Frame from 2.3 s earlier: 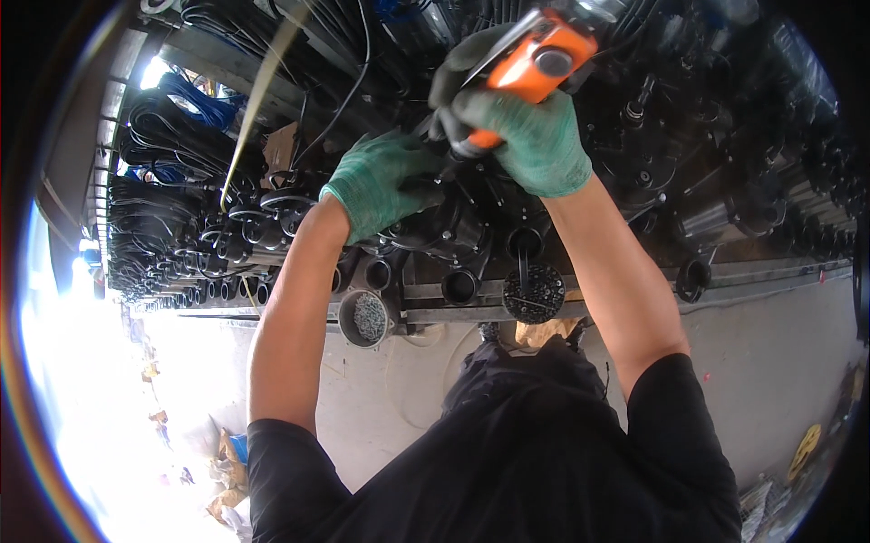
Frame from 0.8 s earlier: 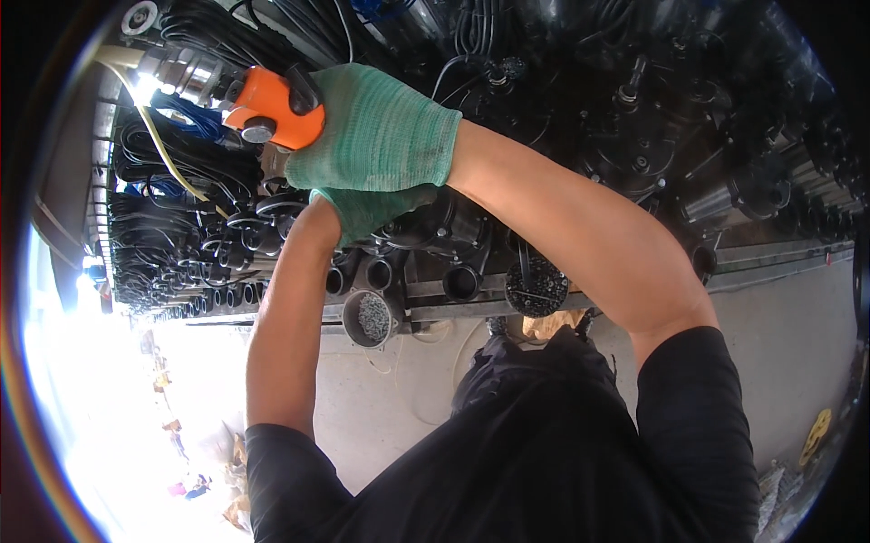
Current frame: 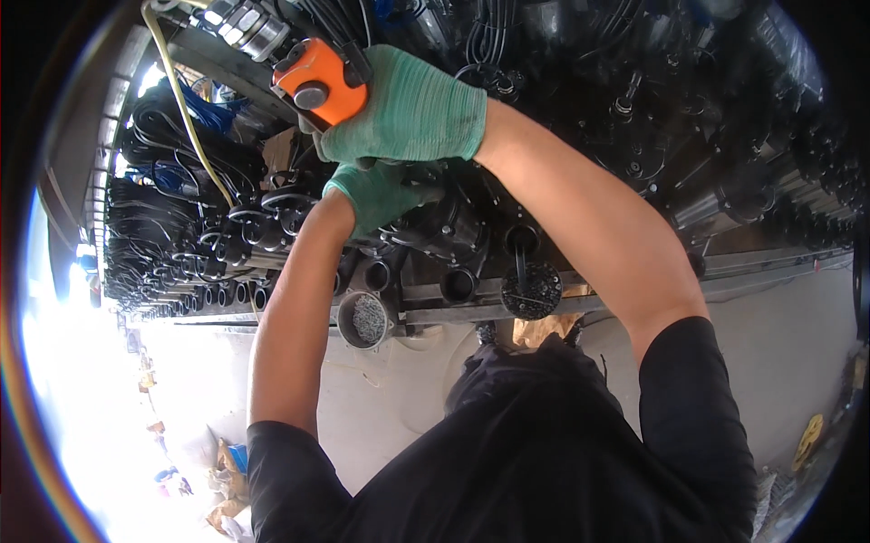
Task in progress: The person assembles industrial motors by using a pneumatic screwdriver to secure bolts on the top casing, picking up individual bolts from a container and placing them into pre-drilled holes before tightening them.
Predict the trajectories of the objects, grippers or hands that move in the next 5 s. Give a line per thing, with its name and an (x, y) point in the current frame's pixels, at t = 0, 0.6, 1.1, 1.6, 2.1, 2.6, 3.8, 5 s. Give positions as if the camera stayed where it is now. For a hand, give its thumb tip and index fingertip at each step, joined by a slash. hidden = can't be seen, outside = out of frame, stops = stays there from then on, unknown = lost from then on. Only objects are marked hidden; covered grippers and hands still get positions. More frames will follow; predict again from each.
orange pneumatic screwdriver: (324, 88) (457, 79) (731, 208) (687, 155) (679, 162) (674, 174) stops
yellowish air hose: (183, 111) (171, 160) (549, 60) (547, 26) (501, 53) (441, 109) stops
gray bowl of silver fasteners: (364, 319) (364, 319) (364, 319) (364, 319) (364, 319) (364, 319) (365, 320) (416, 304)
round container of black bolts: (530, 292) (530, 292) (530, 292) (530, 292) (530, 292) (530, 292) (568, 302) (564, 301)
left hand: (429, 196)/(429, 170) (447, 182)/(440, 159) (444, 172)/(417, 88) (433, 175)/(384, 78) (441, 161)/(403, 93) (440, 150)/(413, 106) (354, 334)/(342, 340) (417, 329)/(399, 311)
right hand: (326, 154)/(334, 140) (439, 150)/(442, 127) (710, 195)/(723, 183) (657, 146)/(671, 141) (652, 165)/(656, 164) (616, 233)/(617, 222) (590, 331)/(590, 321) (574, 335)/(585, 315)

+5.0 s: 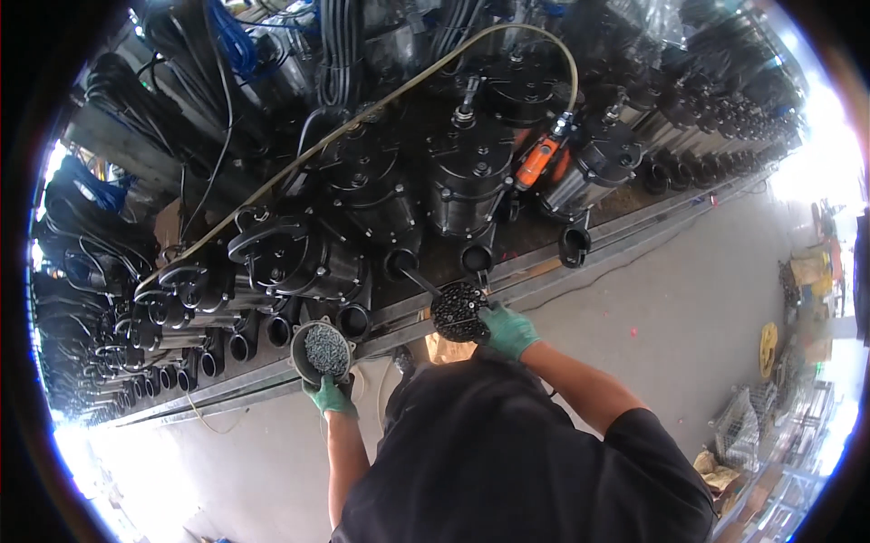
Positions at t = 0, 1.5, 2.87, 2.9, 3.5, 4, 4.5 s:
orange pneumatic screwdriver: (536, 162) (536, 162) (588, 241) (587, 246) (625, 269) (741, 238) (735, 193)
yellowish air hose: (387, 99) (387, 99) (404, 125) (397, 135) (316, 184) (320, 222) (647, 108)
round container of black bolts: (461, 311) (612, 232) stops
left hand: (330, 375)/(309, 362) (372, 414)/(374, 411) (523, 338)/(518, 321) (523, 341)/(519, 324) (322, 351)/(310, 335) (509, 331)/(513, 316) (598, 245)/(599, 240)
right hand: (480, 339)/(484, 318) (589, 249)/(592, 232) (570, 256)/(557, 209) (572, 261)/(557, 208) (611, 280)/(604, 232) (724, 233)/(736, 206) (729, 199)/(721, 178)

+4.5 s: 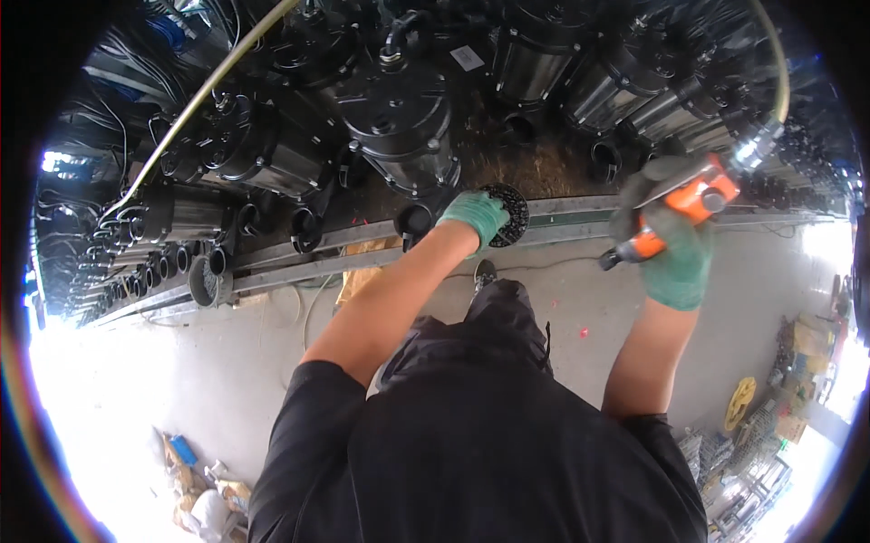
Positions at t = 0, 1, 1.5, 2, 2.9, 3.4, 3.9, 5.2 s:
orange pneumatic screwdriver: (682, 208) (704, 138) (631, 287) (396, 291) (347, 283) (197, 338) (128, 308) (215, 82)
yellowish air hose: (224, 68) (176, 54) (243, 118) (202, 200) (174, 213) (177, 307) (108, 222) (223, 79)
left hand: (485, 228)/(493, 222) (259, 210)/(288, 199) (66, 216)/(72, 212) (79, 356)/(80, 354) (74, 339)/(74, 340) (135, 439)/(134, 432) (204, 345)/(198, 339) (285, 273)/(313, 262)
right hand: (649, 212)/(652, 169) (701, 145)/(683, 63) (573, 313)/(581, 260) (384, 340)/(367, 317) (347, 323)/(325, 303) (211, 375)/(201, 356) (124, 336)/(127, 310) (135, 150)/(144, 95)

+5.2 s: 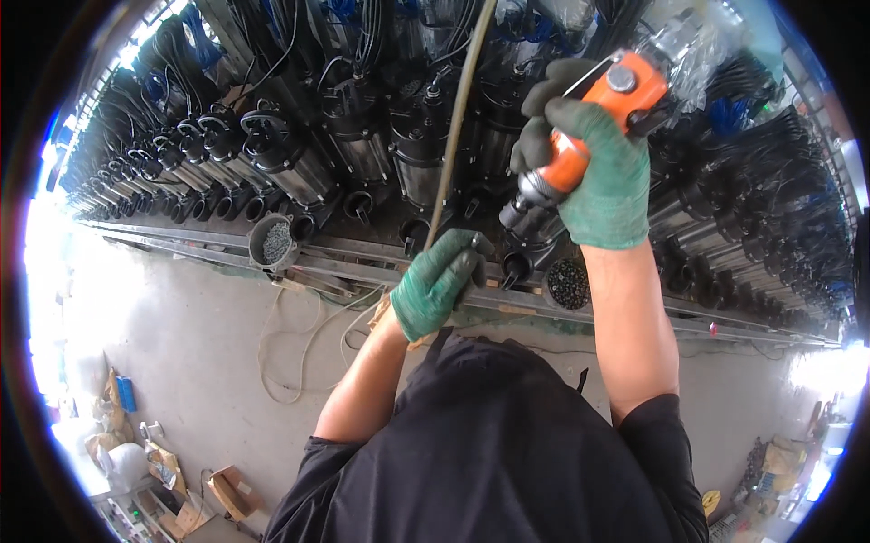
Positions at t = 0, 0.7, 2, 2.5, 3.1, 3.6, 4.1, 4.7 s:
orange pneumatic screwdriver: (598, 119) (507, 175) (716, 228) (697, 226) (675, 202) (660, 195) (696, 98) (676, 80)
yellowish air hose: (466, 81) (426, 48) (607, 90) (584, 74) (547, 63) (559, 28) (645, 22) (564, 49)
left hand: (468, 254)/(487, 256) (452, 287)/(462, 280) (576, 314)/(584, 292) (574, 308)/(574, 303) (585, 258)/(582, 255) (579, 254)/(578, 246) (545, 195)/(547, 205) (523, 187)/(546, 191)
right hand: (561, 106)/(551, 74) (469, 175)/(469, 140) (688, 235)/(687, 191) (671, 247)/(667, 205) (646, 221)/(640, 176) (629, 216)/(621, 179) (683, 114)/(667, 90) (675, 62)/(648, 27)

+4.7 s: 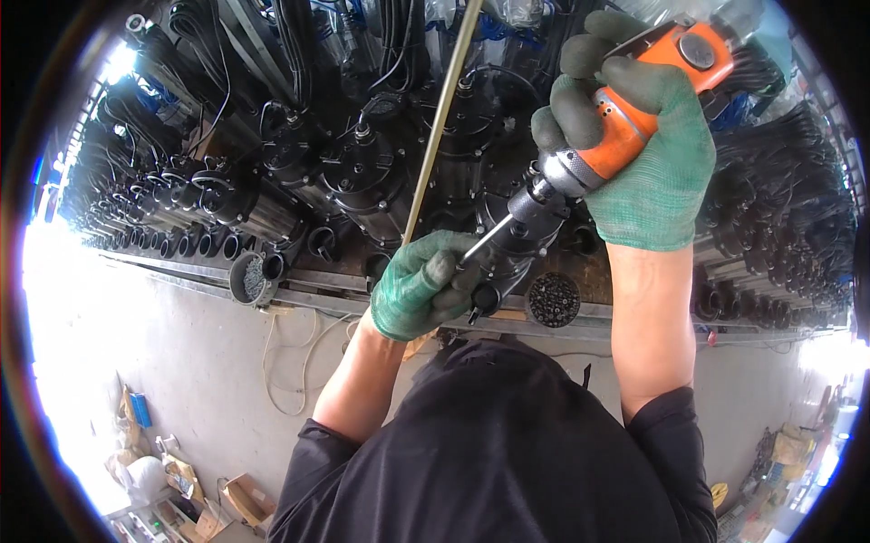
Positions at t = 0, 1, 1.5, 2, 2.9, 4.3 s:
orange pneumatic screwdriver: (636, 106) outside (464, 7) (444, 9) (640, 127) (623, 125)
yellowish air hose: (449, 88) (323, 49) (308, 53) (297, 59) (452, 108) (460, 100)
left hand: (438, 261)/(474, 254) (451, 118)/(447, 108) (446, 130)/(447, 123) (446, 131)/(445, 123) (466, 224)/(480, 249) (511, 232)/(513, 214)
right hand: (633, 76)/(589, 19) outside (423, 22)/(419, 7) (402, 31)/(408, 16) (629, 102)/(606, 60) (578, 124)/(571, 81)

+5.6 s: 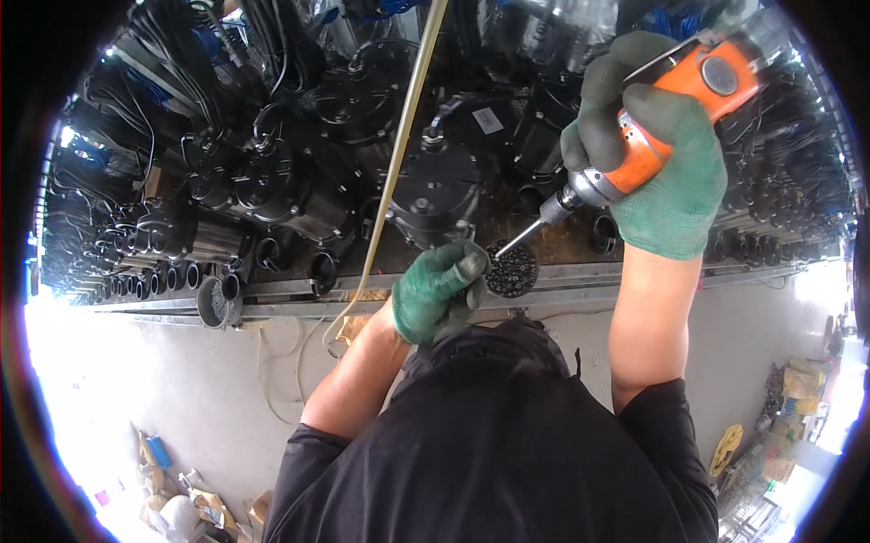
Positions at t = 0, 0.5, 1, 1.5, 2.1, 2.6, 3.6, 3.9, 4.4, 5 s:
orange pneumatic screwdriver: (663, 125) (727, 144) (724, 130) (725, 112) (679, 16) (641, 10) (771, 150) (779, 163) (786, 169) (787, 164)
yellowish air hose: (411, 102) (635, 120) (633, 104) (630, 83) (544, 23) (500, 6) (620, 85) (673, 108) (736, 140) (739, 125)
left hand: (474, 254)/(484, 273) (567, 237)/(581, 230) (602, 233)/(593, 221) (596, 217)/(583, 206) (564, 109)/(559, 94) (565, 129)/(555, 103) (606, 200)/(613, 203) (622, 212)/(626, 211) (653, 213)/(653, 205) (653, 209)/(653, 194)
right hand: (648, 102)/(610, 49) (718, 135)/(706, 96) (719, 113)/(704, 90) (714, 98)/(701, 73) (654, 1)/outside (607, 10)/outside (765, 134)/(753, 93) (775, 152)/(768, 112) (784, 158)/(780, 129) (780, 155)/(776, 122)

